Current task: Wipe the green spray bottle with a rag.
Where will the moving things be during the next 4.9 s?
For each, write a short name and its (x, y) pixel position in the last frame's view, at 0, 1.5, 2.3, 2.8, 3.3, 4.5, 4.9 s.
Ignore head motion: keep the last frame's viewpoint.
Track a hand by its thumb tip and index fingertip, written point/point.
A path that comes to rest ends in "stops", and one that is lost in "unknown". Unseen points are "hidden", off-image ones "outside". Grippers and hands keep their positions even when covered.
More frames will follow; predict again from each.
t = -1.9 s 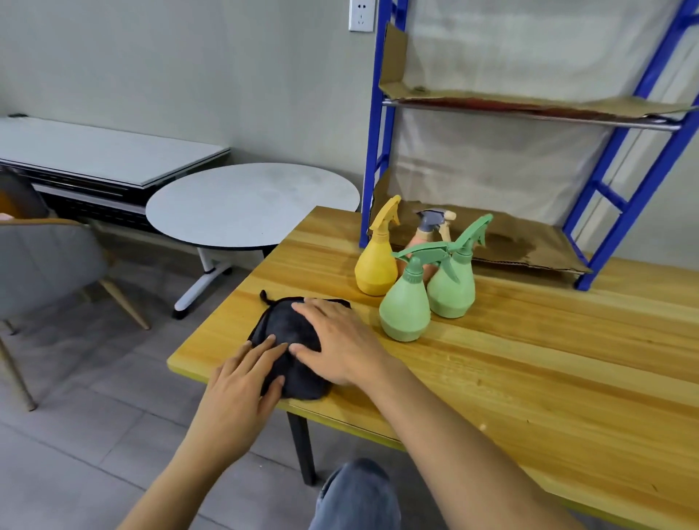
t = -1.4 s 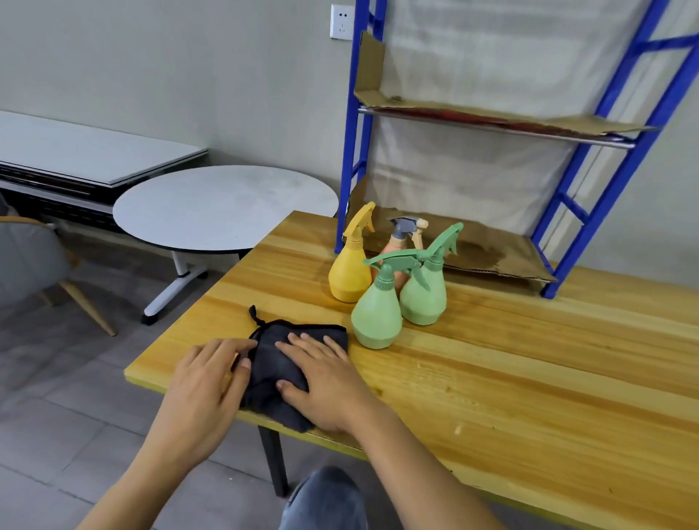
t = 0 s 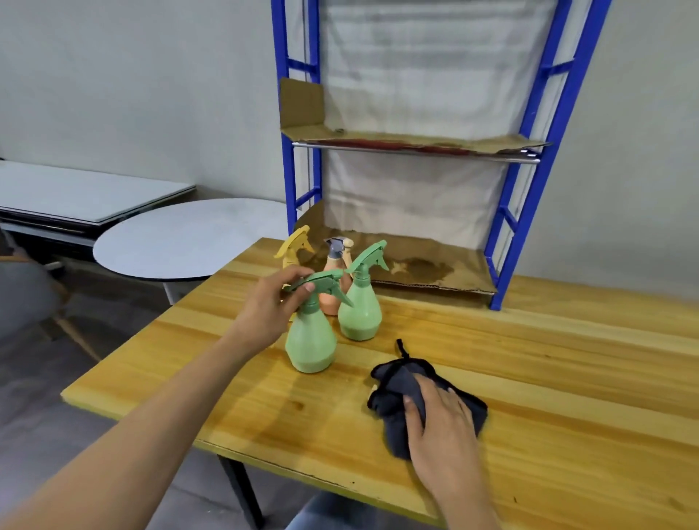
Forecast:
dark gray rag: (413, 401) (432, 383) (416, 423) (436, 367) (390, 347) (319, 333) (349, 299)
green spray bottle: (311, 328) (337, 375) (340, 377) (341, 377) (344, 380) (353, 379) (356, 375)
left hand: (311, 285)/(319, 276) (342, 330)/(349, 313) (344, 334)/(349, 315) (346, 334)/(351, 314) (348, 333)/(353, 316) (351, 409)/(345, 356) (352, 411)/(343, 352)
right hand: (413, 389)/(419, 362) (435, 371)/(438, 366) (403, 444)/(396, 388) (447, 356)/(448, 329) (375, 346)/(388, 319) (289, 329)/(308, 307) (313, 303)/(334, 281)

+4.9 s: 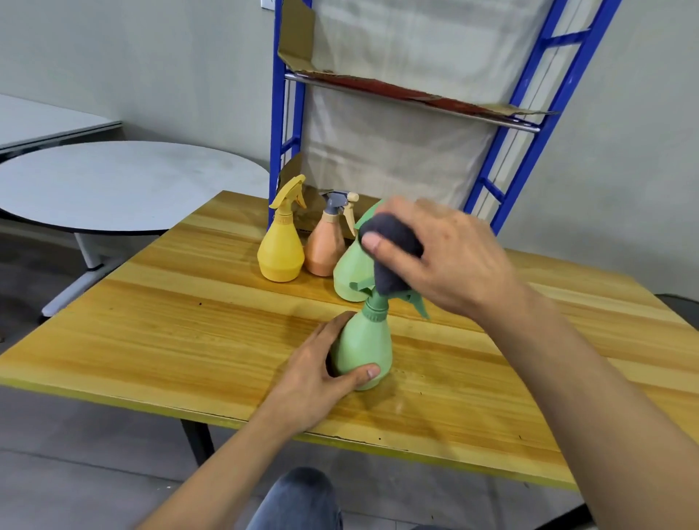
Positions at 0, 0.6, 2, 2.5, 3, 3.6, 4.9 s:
dark gray rag: (391, 251) (422, 256) (433, 343) (428, 336) (398, 315) (408, 327) (429, 324)
green spray bottle: (367, 335) (367, 336) (368, 326) (369, 323) (373, 323) (380, 325) (378, 331)
left hand: (378, 369)/(357, 312) (379, 368)/(359, 310) (382, 360)/(351, 306) (366, 313)/(363, 290) (370, 323)/(371, 289) (379, 325)/(375, 291) (375, 323)/(379, 296)
right hand: (363, 253)/(373, 231) (423, 226)/(419, 236) (420, 333)/(441, 327) (420, 346)/(442, 319) (398, 320)/(405, 289) (409, 336)/(408, 307) (434, 326)/(442, 300)

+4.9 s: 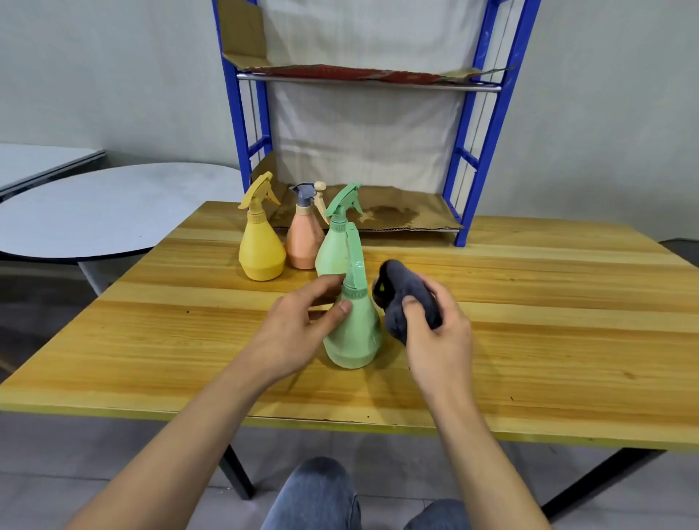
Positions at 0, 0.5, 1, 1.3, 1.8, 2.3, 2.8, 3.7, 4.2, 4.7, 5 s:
dark gray rag: (403, 298) (391, 324) (391, 321) (380, 294) (386, 308) (399, 322) (410, 307) (399, 315) (402, 320) stops
green spray bottle: (354, 311) (357, 314) (358, 311) (353, 310) (355, 313) (362, 311) (365, 315) (369, 315) (371, 315) (370, 314) (366, 307)
left hand: (349, 304)/(352, 277) (354, 306)/(353, 280) (357, 306)/(351, 276) (355, 307)/(356, 280) (358, 306)/(357, 281) (373, 302)/(350, 281) (366, 311)/(361, 282) (371, 318)/(366, 289) (375, 318)/(365, 285) (376, 317)/(361, 288) (376, 306)/(347, 278)
right hand: (408, 299)/(413, 273) (390, 329)/(388, 300) (392, 327)/(392, 300) (383, 303)/(383, 274) (389, 314)/(388, 284) (405, 332)/(406, 304) (420, 312)/(422, 286) (403, 324)/(403, 298) (408, 315)/(404, 293) (405, 330)/(407, 305) (409, 333)/(410, 306)

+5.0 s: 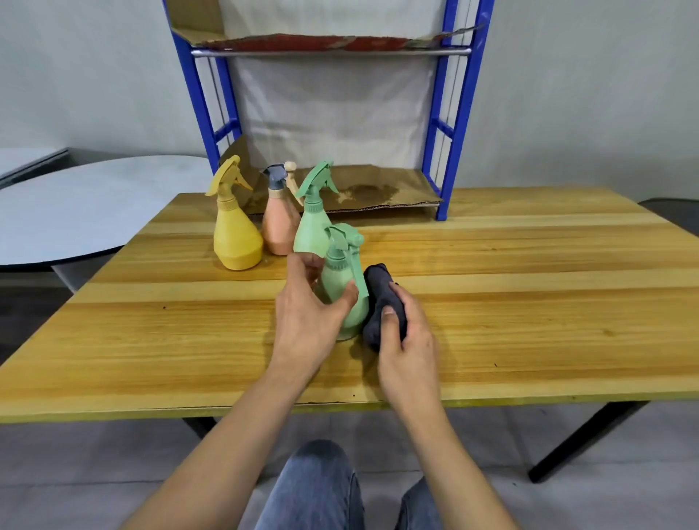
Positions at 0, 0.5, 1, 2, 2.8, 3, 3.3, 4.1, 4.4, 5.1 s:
dark gray rag: (383, 303) (375, 301) (378, 298) (371, 288) (391, 302) (395, 310) (399, 312) (400, 321) (402, 313) (406, 311)
green spray bottle: (344, 287) (341, 296) (345, 297) (341, 295) (347, 294) (344, 282) (342, 284) (349, 284) (352, 305) (355, 288)
left hand: (354, 286)/(322, 260) (344, 295)/(335, 271) (350, 297)/(336, 272) (347, 295)/(332, 264) (351, 326)/(338, 272) (356, 315)/(325, 270) (349, 306)/(323, 282) (362, 304)/(334, 268) (341, 322)/(326, 298) (375, 304)/(337, 262)
right hand: (389, 310)/(389, 284) (380, 308)/(384, 280) (381, 298)/(374, 275) (375, 291)/(368, 267) (383, 316)/(376, 283) (380, 333)/(386, 297) (385, 330)/(388, 298) (384, 341)/(388, 308) (405, 325)/(393, 298) (387, 339)/(391, 304)

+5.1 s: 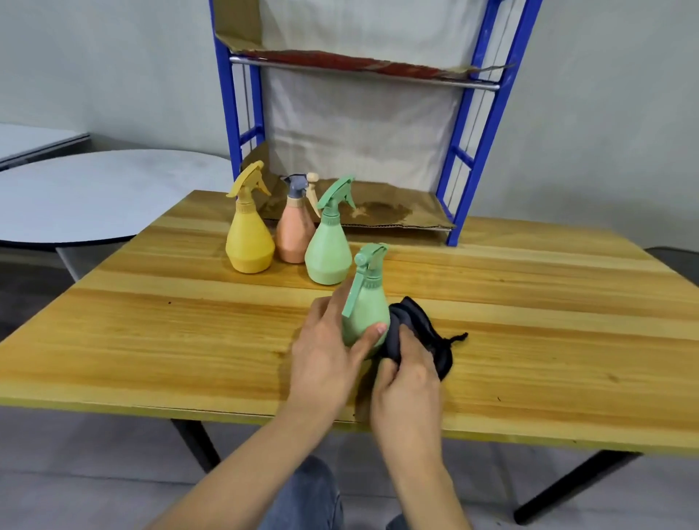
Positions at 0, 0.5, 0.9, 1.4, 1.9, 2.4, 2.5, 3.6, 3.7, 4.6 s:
dark gray rag: (415, 334) (417, 332) (421, 334) (480, 309) (421, 280) (497, 236) (444, 200) (379, 249) (377, 255) (423, 286)
green spray bottle: (367, 305) (361, 321) (375, 312) (372, 313) (372, 312) (372, 314) (371, 314) (368, 318) (369, 317) (372, 313)
left hand: (385, 324)/(351, 277) (366, 322)/(366, 285) (391, 317)/(365, 279) (385, 315)/(365, 275) (382, 316)/(371, 275) (381, 318)/(368, 273) (380, 318)/(370, 277) stops
right hand: (394, 361)/(400, 325) (405, 350)/(399, 313) (408, 359)/(410, 323) (495, 320)/(491, 281) (398, 284)/(412, 245) (474, 239)/(477, 204) (426, 216)/(431, 169) (362, 276)/(362, 228) (363, 285)/(362, 232) (438, 260)/(434, 252)

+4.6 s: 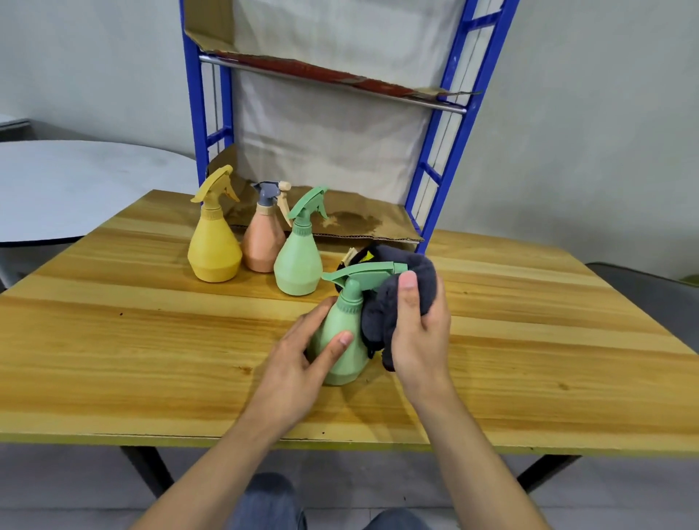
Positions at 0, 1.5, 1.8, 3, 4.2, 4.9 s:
dark gray rag: (395, 301) (443, 323) (442, 344) (439, 332) (421, 311) (396, 302)
green spray bottle: (344, 328) (374, 334) (396, 326) (436, 244) stops
green spray bottle: (299, 251) (299, 251) (299, 251) (299, 251) (330, 313) (343, 324)
left hand: (350, 335)/(338, 293) (361, 335)/(335, 287) (371, 355)/(354, 291) (356, 284)/(349, 252) (337, 341)/(316, 287) (354, 348)/(333, 300)
right hand: (410, 276)/(406, 267) (422, 358)/(437, 323) (420, 357)/(430, 325) (404, 338)/(410, 310) (438, 303)/(429, 286) (381, 286)/(387, 280)

